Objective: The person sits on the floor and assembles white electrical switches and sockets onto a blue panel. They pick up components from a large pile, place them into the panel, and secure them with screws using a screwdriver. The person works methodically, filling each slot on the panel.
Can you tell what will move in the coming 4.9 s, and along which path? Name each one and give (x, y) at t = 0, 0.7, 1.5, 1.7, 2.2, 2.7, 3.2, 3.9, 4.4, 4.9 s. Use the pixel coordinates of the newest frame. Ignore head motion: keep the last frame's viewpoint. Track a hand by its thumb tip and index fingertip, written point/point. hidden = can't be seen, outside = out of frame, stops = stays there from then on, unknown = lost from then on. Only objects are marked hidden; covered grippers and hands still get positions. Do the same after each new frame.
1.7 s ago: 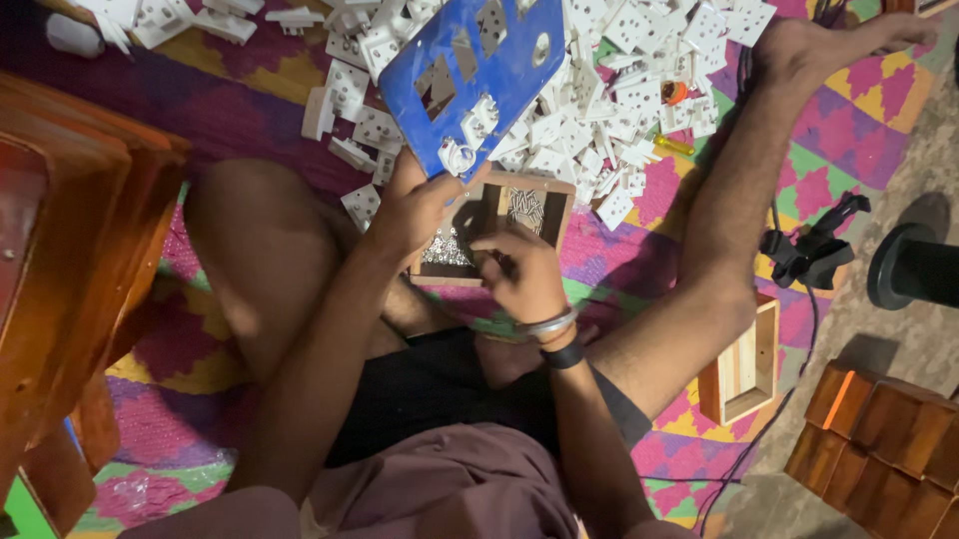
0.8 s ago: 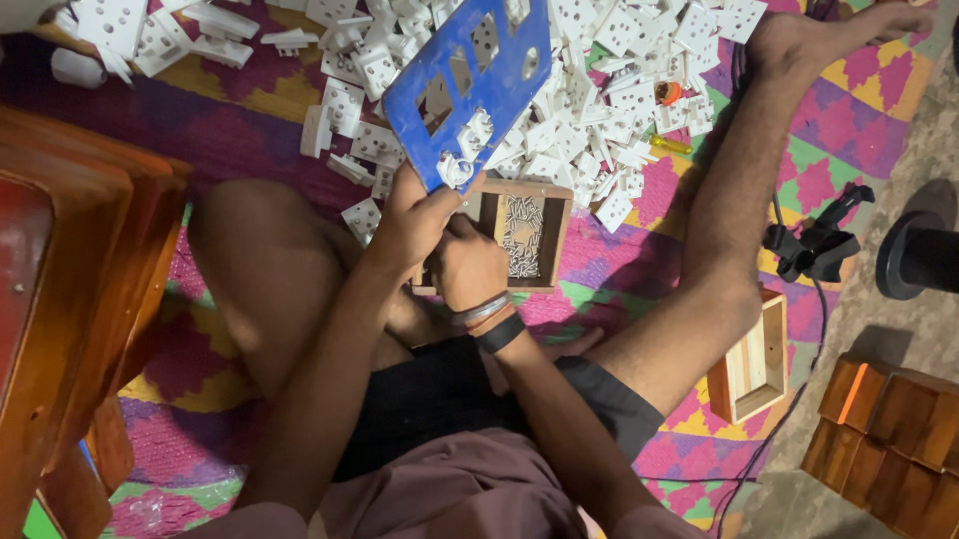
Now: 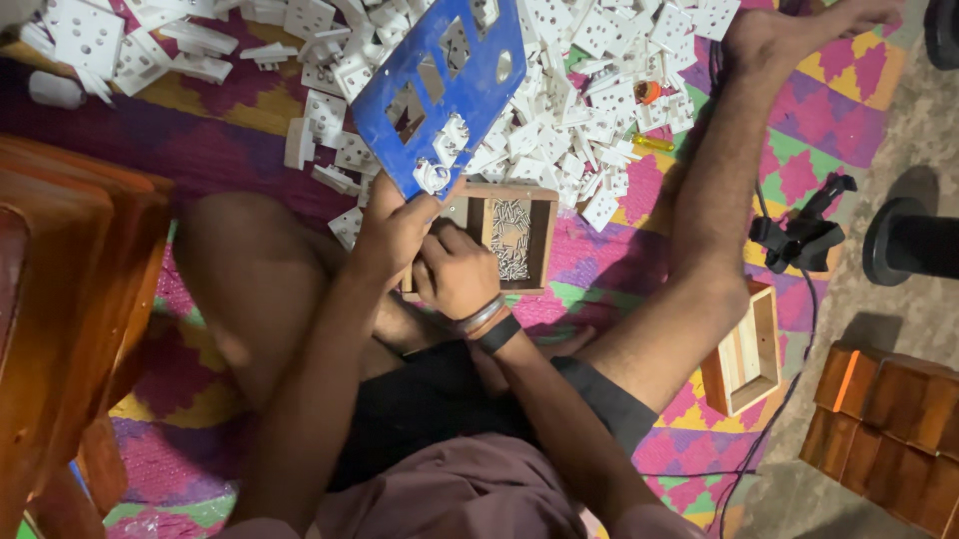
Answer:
blue switchboard panel: (439, 87) (439, 96) (466, 91) (472, 99) (497, 111) (502, 114) (513, 123) (551, 148) (516, 146) (412, 87)
left hand: (441, 190)/(447, 148) (441, 194)/(443, 137) (446, 215)/(463, 170) (450, 210)/(462, 178) (473, 213)/(480, 193) (468, 225)/(481, 199) (474, 229)/(489, 209) (458, 237)/(492, 177) (383, 132)/(428, 111) (282, 114)/(345, 82)
right hand: (419, 259)/(424, 248) (434, 283)/(426, 264) (502, 218)/(508, 222) (520, 199)/(516, 197) (489, 176)/(490, 165) (491, 175)/(493, 165) (509, 161)/(517, 165) (627, 158)/(595, 147) (567, 210)/(573, 180) (620, 143)/(632, 133)

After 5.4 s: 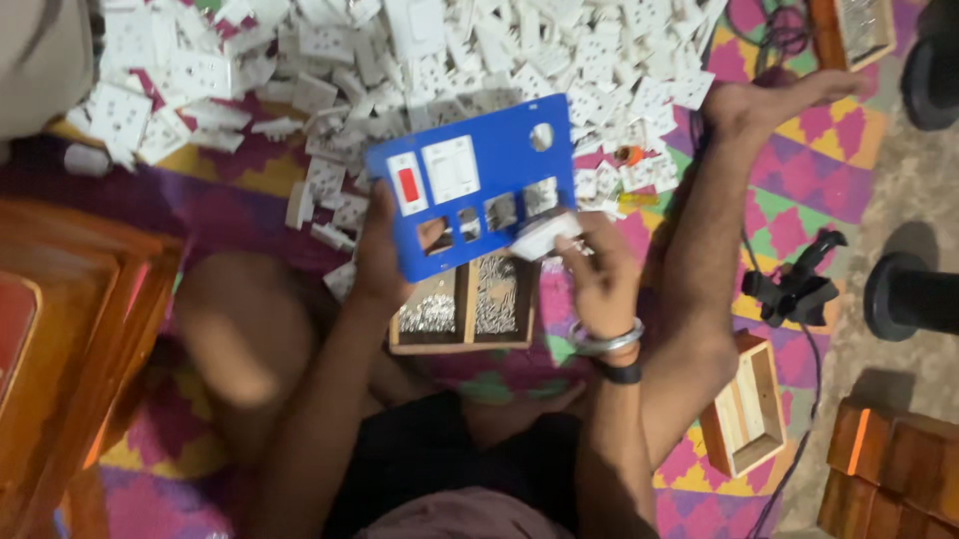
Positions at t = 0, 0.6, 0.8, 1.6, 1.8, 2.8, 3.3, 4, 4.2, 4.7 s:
blue switchboard panel: (475, 183) (493, 203) (489, 192) (494, 196) (496, 197) (486, 183) (493, 194) (516, 215) (522, 217) (497, 190)
white five-pin socket: (545, 235) (449, 256) (448, 248) (454, 249) (457, 250) (447, 241) (454, 250) (469, 265) (471, 269) (462, 253)
left hand: (372, 186)/(410, 163) (387, 201)/(432, 182) (384, 198)/(430, 177) (398, 201)/(436, 177) (403, 201)/(438, 177) (391, 196)/(427, 174) (409, 207)/(428, 182) (444, 227)/(459, 200) (449, 228)/(462, 202) (410, 214)/(435, 190)
right hand: (559, 238)/(561, 216) (507, 272)/(515, 268) (494, 332)/(507, 315) (490, 297)/(487, 284) (475, 286)/(472, 272) (491, 318)/(505, 291) (507, 308)/(510, 302) (486, 263)/(484, 256) (485, 261)/(483, 255) (529, 250)/(539, 265)

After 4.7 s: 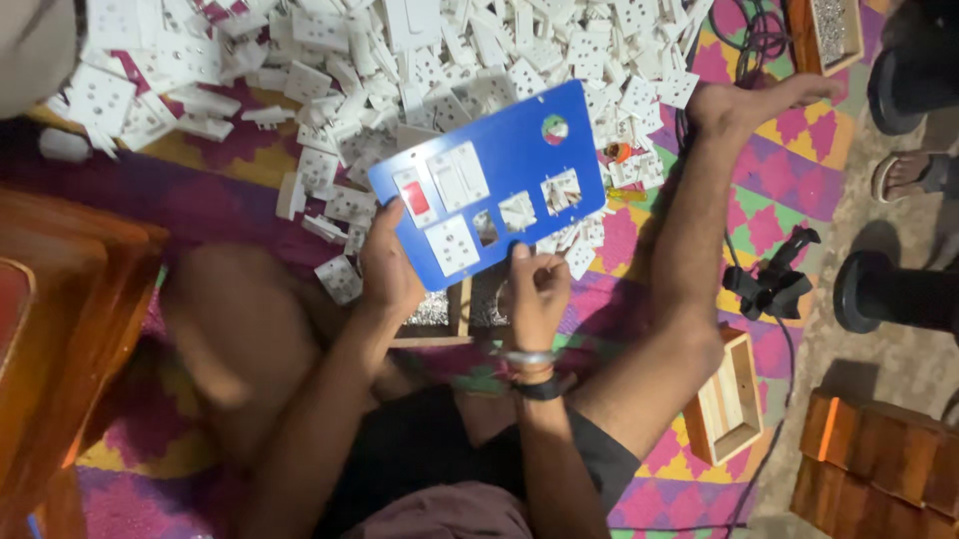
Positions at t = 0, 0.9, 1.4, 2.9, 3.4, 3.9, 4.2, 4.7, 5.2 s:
blue switchboard panel: (490, 181) (589, 135) (464, 154) (493, 125) (508, 115) (504, 120) (500, 122) (487, 129) (460, 117)
white five-pin socket: (453, 244) (435, 188) (423, 151) (451, 177) (467, 177) (463, 181) (460, 181) (450, 172) (426, 145)
left hand: (400, 202)/(425, 179) (473, 222)/(484, 194) (395, 182)/(400, 158) (432, 200)/(434, 166) (449, 206)/(442, 166) (443, 209)/(442, 174) (441, 210)/(441, 183) (431, 194)/(430, 165) (410, 176)/(406, 145)
right hand: (520, 242)/(529, 258) (576, 137)/(598, 149) (440, 321)/(434, 310) (510, 209)/(509, 206) (496, 196)/(492, 190) (476, 212)/(479, 209) (466, 225)/(476, 207) (480, 230)/(495, 210) (418, 324)/(421, 313)

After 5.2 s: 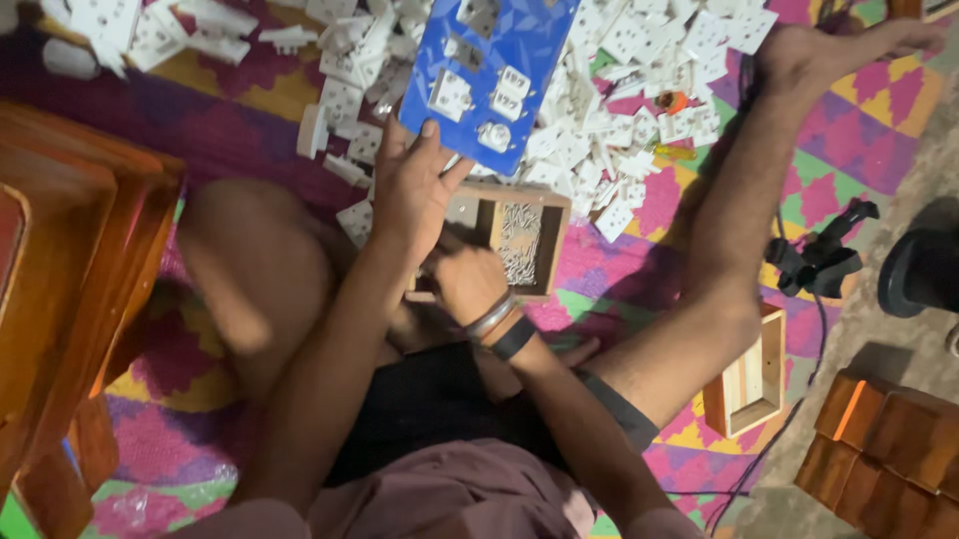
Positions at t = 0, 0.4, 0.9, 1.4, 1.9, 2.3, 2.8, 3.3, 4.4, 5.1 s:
blue switchboard panel: (489, 63) (489, 56) (553, 80) (571, 104) (574, 95) (587, 103) (609, 95) (572, 128) (456, 82) (487, 127)
white five-pin socket: (450, 94) (446, 108) (495, 136) (511, 161) (513, 160) (512, 166) (510, 174) (509, 182) (423, 151) (451, 181)
left hand: (432, 128)/(429, 93) (429, 137)/(427, 104) (472, 163)/(479, 120) (492, 179)/(493, 140) (500, 182)/(502, 146) (505, 188)/(508, 153) (515, 192)/(523, 153) (420, 124)/(432, 88) (343, 97)/(386, 74) (387, 118)/(428, 102)
right hand: (435, 287)/(439, 277) (423, 284)/(425, 277) (535, 171)/(537, 157) (527, 155)/(526, 141) (530, 154)/(530, 146) (535, 132)/(555, 135) (559, 137)/(581, 141) (605, 189)/(612, 166) (625, 122)/(628, 100) (650, 154)/(644, 146)

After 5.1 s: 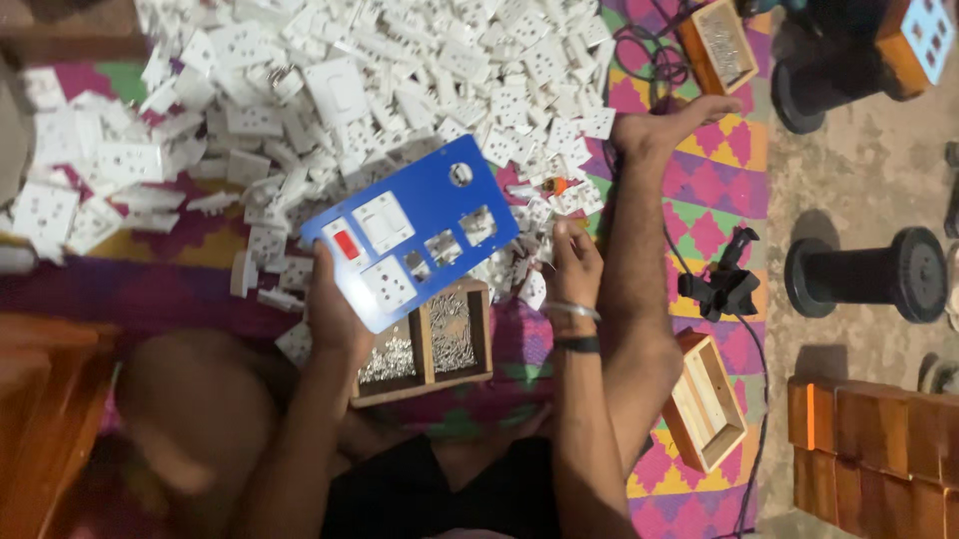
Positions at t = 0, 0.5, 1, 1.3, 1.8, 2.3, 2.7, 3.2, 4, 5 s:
blue switchboard panel: (411, 231) (443, 246) (439, 248) (411, 233) (422, 243) (431, 246) (433, 249) (437, 244) (419, 242) (447, 256)
white five-pin socket: (388, 283) (413, 295) (408, 298) (388, 289) (394, 296) (405, 297) (406, 301) (409, 301) (399, 295) (420, 307)
narrow white rocker switch: hidden (444, 279) (436, 283) (418, 272) (424, 281) (433, 282) (435, 285) (438, 283) (427, 277) (449, 291)
left hand: (318, 243)/(355, 220) (353, 253)/(392, 233) (342, 252)/(384, 230) (311, 254)/(351, 223) (326, 255)/(367, 229) (338, 256)/(376, 234) (335, 259)/(379, 235) (337, 263)/(380, 240) (326, 257)/(367, 232) (354, 263)/(392, 243)
right hand: (559, 222)/(554, 215) (432, 296)/(459, 263) (451, 299)/(452, 280) (450, 368)/(461, 351) (461, 342)/(453, 330) (451, 307)/(449, 300) (449, 306)/(480, 299) (453, 298)/(463, 294) (450, 347)/(447, 337) (495, 275)/(510, 284)

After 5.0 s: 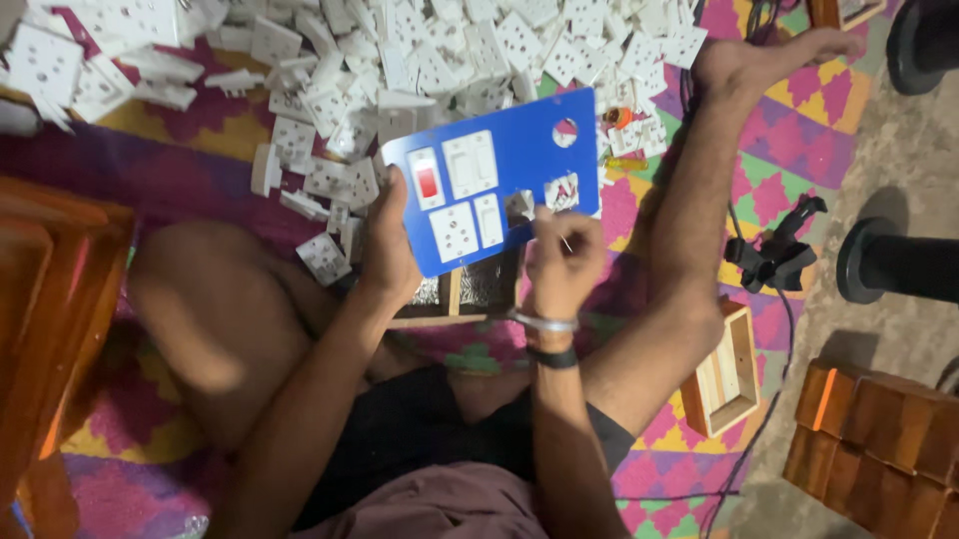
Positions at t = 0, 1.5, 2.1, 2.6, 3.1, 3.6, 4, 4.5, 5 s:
blue switchboard panel: (493, 180) (403, 134) (428, 124) (462, 127) (468, 132) (467, 134) (471, 137) (467, 140) (402, 110)
white five-pin socket: (454, 232) (348, 145) (380, 168) (412, 183) (425, 185) (421, 186) (422, 188) (421, 189) (353, 146)
narrow white rocker switch: (489, 220) (364, 99) (398, 129) (436, 145) (449, 151) (444, 153) (448, 153) (444, 155) (368, 102)
left hand: (391, 170)/(433, 155) (315, 145)/(342, 120) (350, 162)/(389, 137) (388, 174)/(418, 156) (401, 179)/(431, 159) (398, 179)/(433, 160) (398, 178)/(432, 162) (399, 182)/(432, 165) (320, 142)/(356, 116)
right hand: (543, 211)/(556, 224) (434, 298)/(433, 289) (416, 303)/(403, 291) (482, 176)/(475, 169) (475, 174)/(473, 170) (454, 193)/(461, 189) (447, 204)/(470, 177) (439, 200)/(460, 188) (392, 292)/(412, 284)

